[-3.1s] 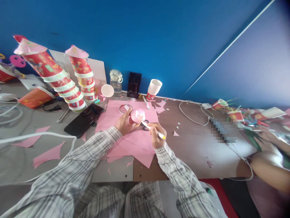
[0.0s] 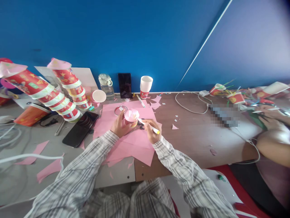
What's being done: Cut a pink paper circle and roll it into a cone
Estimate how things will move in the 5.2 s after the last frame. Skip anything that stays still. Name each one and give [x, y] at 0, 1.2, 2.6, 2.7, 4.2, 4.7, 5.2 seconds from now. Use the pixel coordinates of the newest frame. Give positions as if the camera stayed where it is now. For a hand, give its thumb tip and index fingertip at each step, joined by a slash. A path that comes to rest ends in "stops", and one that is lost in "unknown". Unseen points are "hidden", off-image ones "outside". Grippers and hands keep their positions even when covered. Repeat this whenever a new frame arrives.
white marker with yellow end: [148, 125] [148, 128] [152, 120] [154, 119] [136, 91] stops
left hand: [131, 123]/[125, 110] [134, 123]/[128, 110] [117, 101]/[115, 96] [116, 101]/[116, 97] unknown
right hand: [143, 122]/[140, 123] [142, 127]/[138, 126] [147, 116]/[144, 115] [149, 115]/[145, 115] [128, 88]/[128, 90] unknown

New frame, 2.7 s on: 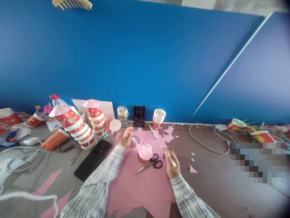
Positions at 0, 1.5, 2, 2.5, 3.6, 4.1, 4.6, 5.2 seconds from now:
white marker with yellow end: [170, 158] [149, 120] [150, 121] [150, 122] [151, 125] [177, 151] [165, 155] [161, 158]
right hand: [164, 152]/[160, 151] [142, 117]/[141, 117] unknown

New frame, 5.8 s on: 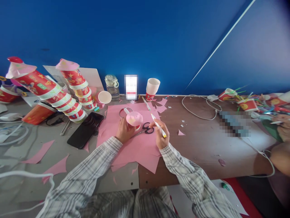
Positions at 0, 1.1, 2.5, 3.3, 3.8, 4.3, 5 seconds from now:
white marker with yellow end: [159, 126] [151, 136] [151, 135] [151, 133] stops
right hand: [154, 127]/[152, 121] [147, 137]/[144, 134] [146, 136]/[142, 133] [147, 135]/[144, 130] stops

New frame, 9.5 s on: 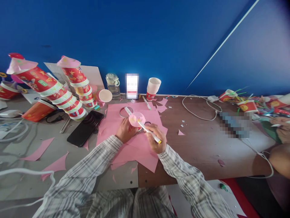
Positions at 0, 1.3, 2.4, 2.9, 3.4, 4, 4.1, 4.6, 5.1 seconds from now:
white marker with yellow end: [150, 132] [154, 129] [154, 126] [154, 123] [159, 121] [150, 116] [151, 116] [146, 115] [145, 116]
right hand: [146, 132]/[142, 129] [150, 129]/[147, 126] [149, 127]/[148, 120] [151, 122]/[147, 116] [158, 120]/[153, 117] [140, 113]/[142, 116] [140, 113]/[141, 117] [138, 115]/[137, 119] [137, 116]/[137, 120]

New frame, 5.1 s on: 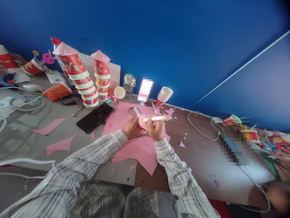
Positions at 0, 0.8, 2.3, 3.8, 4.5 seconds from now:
white marker with yellow end: [154, 119] [156, 117] [156, 118] [165, 118] [164, 128]
right hand: [146, 117]/[145, 121] [149, 116]/[147, 121] [148, 116]/[147, 120] [157, 115]/[152, 117] [159, 123]/[153, 122]

